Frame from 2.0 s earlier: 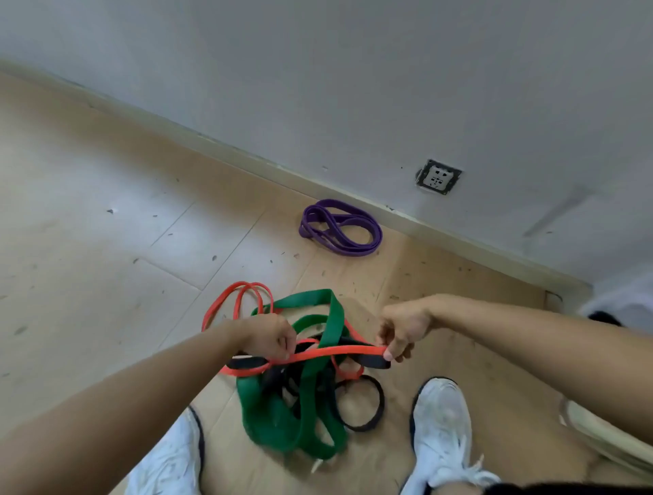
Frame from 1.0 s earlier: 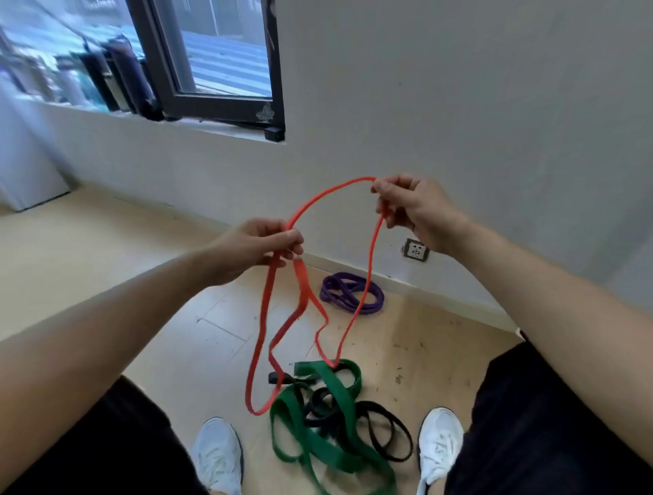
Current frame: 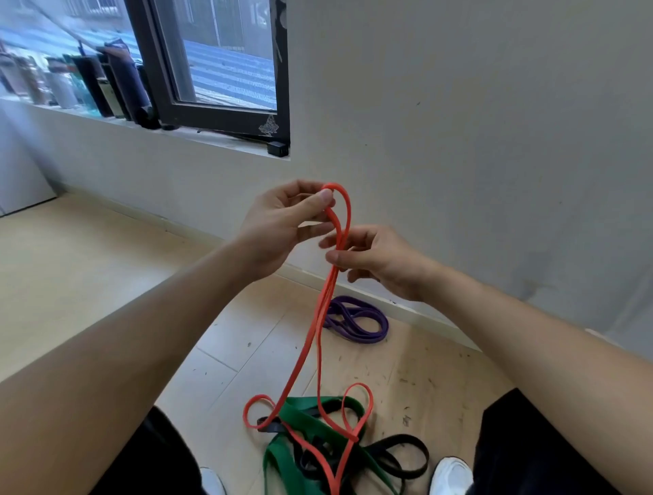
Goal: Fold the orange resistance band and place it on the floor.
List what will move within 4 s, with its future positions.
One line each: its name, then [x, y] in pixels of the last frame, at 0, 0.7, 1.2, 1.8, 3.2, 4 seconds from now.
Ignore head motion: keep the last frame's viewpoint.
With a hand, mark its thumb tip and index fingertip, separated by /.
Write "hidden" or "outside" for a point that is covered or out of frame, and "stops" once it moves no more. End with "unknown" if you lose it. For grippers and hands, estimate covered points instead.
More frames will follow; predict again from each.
orange resistance band: [319, 322] [372, 311] [353, 317] [350, 328] [332, 322] [353, 298]
left hand: [325, 195]/[330, 193] [271, 247]/[274, 242] [354, 279]/[355, 265] [351, 270]/[354, 267] [348, 262]/[344, 257] [283, 228]/[286, 231]
right hand: [330, 257]/[324, 248] [381, 239]/[376, 238] [367, 263]/[363, 255] [357, 276]/[351, 258] [351, 262]/[345, 242] [378, 261]/[372, 262]

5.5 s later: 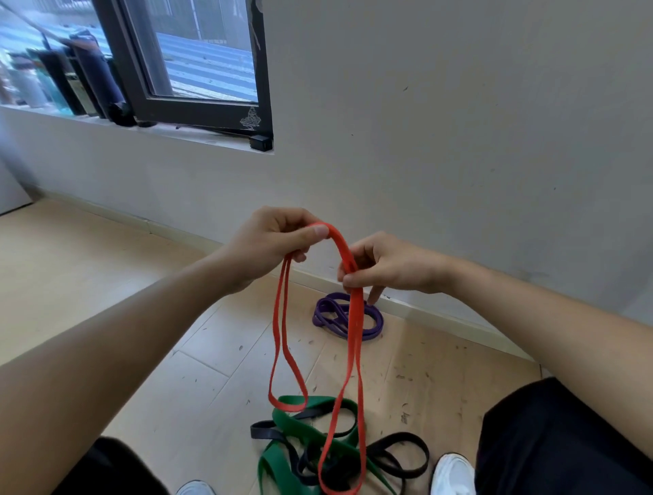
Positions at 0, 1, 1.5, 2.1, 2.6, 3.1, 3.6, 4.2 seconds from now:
orange resistance band: [332, 327] [337, 289] [344, 300] [326, 288] [332, 305] [330, 303] [337, 316] [336, 275]
left hand: [323, 229]/[327, 236] [343, 213]/[343, 216] [304, 197]/[308, 206] [313, 207]/[319, 216] [325, 207]/[328, 216] [320, 213]/[321, 222] [340, 224]/[340, 219] [296, 194]/[298, 195]
right hand: [344, 279]/[340, 281] [358, 226]/[344, 218] [365, 275]/[355, 278] [359, 250]/[354, 248] [335, 241]/[336, 244] [354, 234]/[343, 234] [348, 270]/[348, 273] [367, 239]/[357, 239]

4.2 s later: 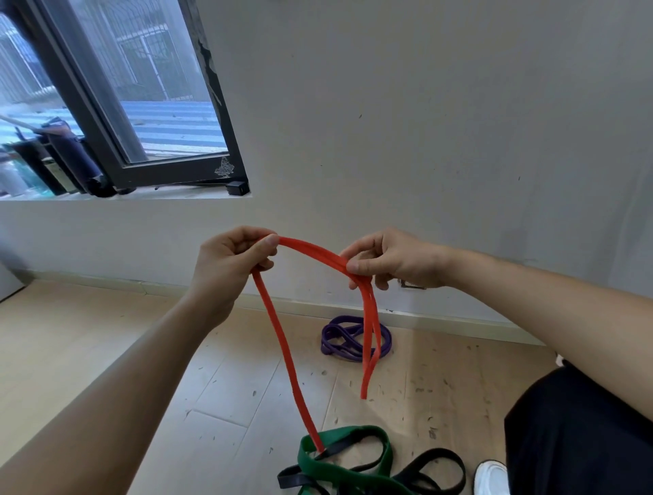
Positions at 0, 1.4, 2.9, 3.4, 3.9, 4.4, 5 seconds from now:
orange resistance band: [326, 306] [333, 318] [326, 321] [321, 313] [330, 346] [325, 342] [310, 333]
left hand: [273, 239]/[275, 237] [265, 239]/[269, 238] [258, 239]/[262, 238] [258, 239]/[263, 237] [309, 251]/[318, 275] [308, 241]/[309, 263] [268, 234]/[276, 252]
right hand: [349, 266]/[340, 268] [354, 267]/[346, 261] [361, 261]/[351, 260] [359, 287]/[347, 290] [348, 273]/[341, 275] [356, 277]/[340, 281] [388, 299]/[383, 296]

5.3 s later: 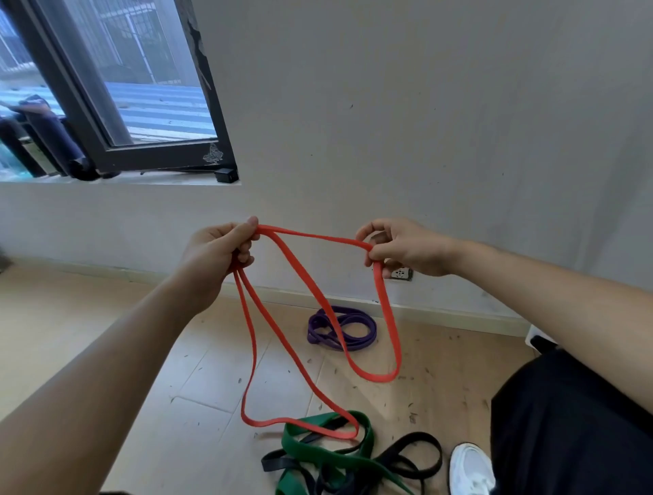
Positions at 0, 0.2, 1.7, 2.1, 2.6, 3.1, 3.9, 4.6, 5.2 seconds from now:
orange resistance band: [311, 311] [294, 315] [295, 310] [285, 332] [307, 325] [325, 276] [325, 322] [327, 318] [344, 300]
left hand: [255, 220]/[262, 238] [252, 220]/[259, 237] [234, 215]/[244, 232] [284, 228]/[288, 248] [296, 274]/[297, 272] [289, 275]/[293, 267] [319, 231]/[322, 223] [314, 247]/[315, 237] [365, 271]/[364, 256]
right hand: [369, 257]/[359, 248] [367, 262]/[360, 259] [382, 292]/[380, 289] [336, 264]/[327, 251] [309, 231]/[303, 234] [369, 172]/[362, 174] [322, 243]/[320, 237] [319, 243]/[314, 235] [342, 198]/[335, 192]

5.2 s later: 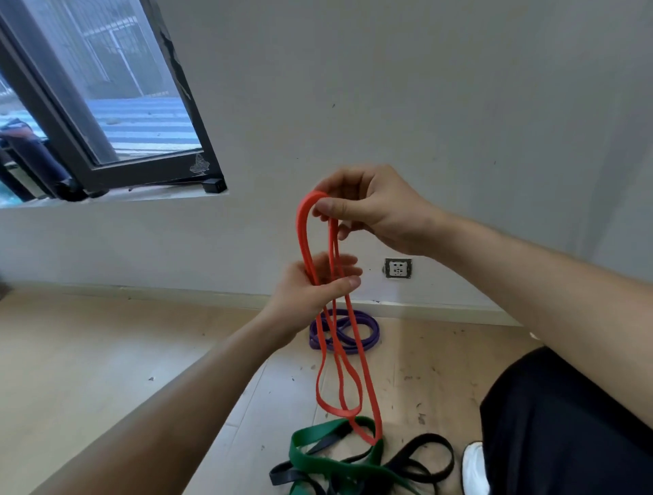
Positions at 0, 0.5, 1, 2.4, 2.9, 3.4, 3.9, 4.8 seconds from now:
orange resistance band: [335, 311] [341, 280] [316, 268] [307, 294] [312, 302] [314, 318] [333, 307] [310, 321]
left hand: [355, 278]/[354, 262] [345, 295]/[348, 288] [309, 285]/[315, 281] [300, 297]/[302, 283] [312, 273]/[315, 259] [311, 283]/[300, 265] [371, 314]/[320, 250] [327, 305]/[328, 281]
right hand: [323, 205]/[315, 199] [386, 169]/[379, 159] [421, 193]/[408, 179] [326, 247]/[323, 248] [328, 290]/[323, 283] [318, 279]/[312, 270] [325, 254]/[315, 243] [361, 295]/[340, 244]

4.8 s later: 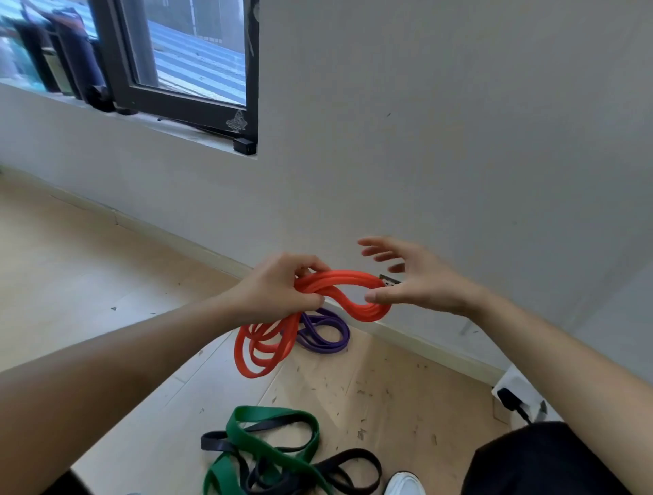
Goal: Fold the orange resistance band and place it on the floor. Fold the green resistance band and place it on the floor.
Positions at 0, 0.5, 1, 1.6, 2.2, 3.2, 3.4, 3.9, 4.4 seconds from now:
orange resistance band: [304, 304] [303, 308] [310, 347] [304, 359] [303, 363] stops
green resistance band: [267, 451] [267, 451] [267, 451] [267, 451] [267, 451] [267, 451] [267, 451] outside [279, 463]
left hand: [325, 296]/[333, 274] [297, 320]/[310, 292] [293, 360]/[300, 344] [294, 368]/[297, 357] [289, 381]/[293, 349] [277, 395]/[278, 374] [274, 439]/[276, 425] [261, 438]/[259, 443] [260, 377]/[264, 360]
right hand: [361, 297]/[357, 243] [333, 318]/[324, 313] [331, 361]/[326, 357] [317, 370]/[314, 363] [313, 387]/[320, 355] [314, 397]/[318, 374] [302, 442]/[312, 435] [311, 467]/[307, 471] [297, 404]/[298, 397]

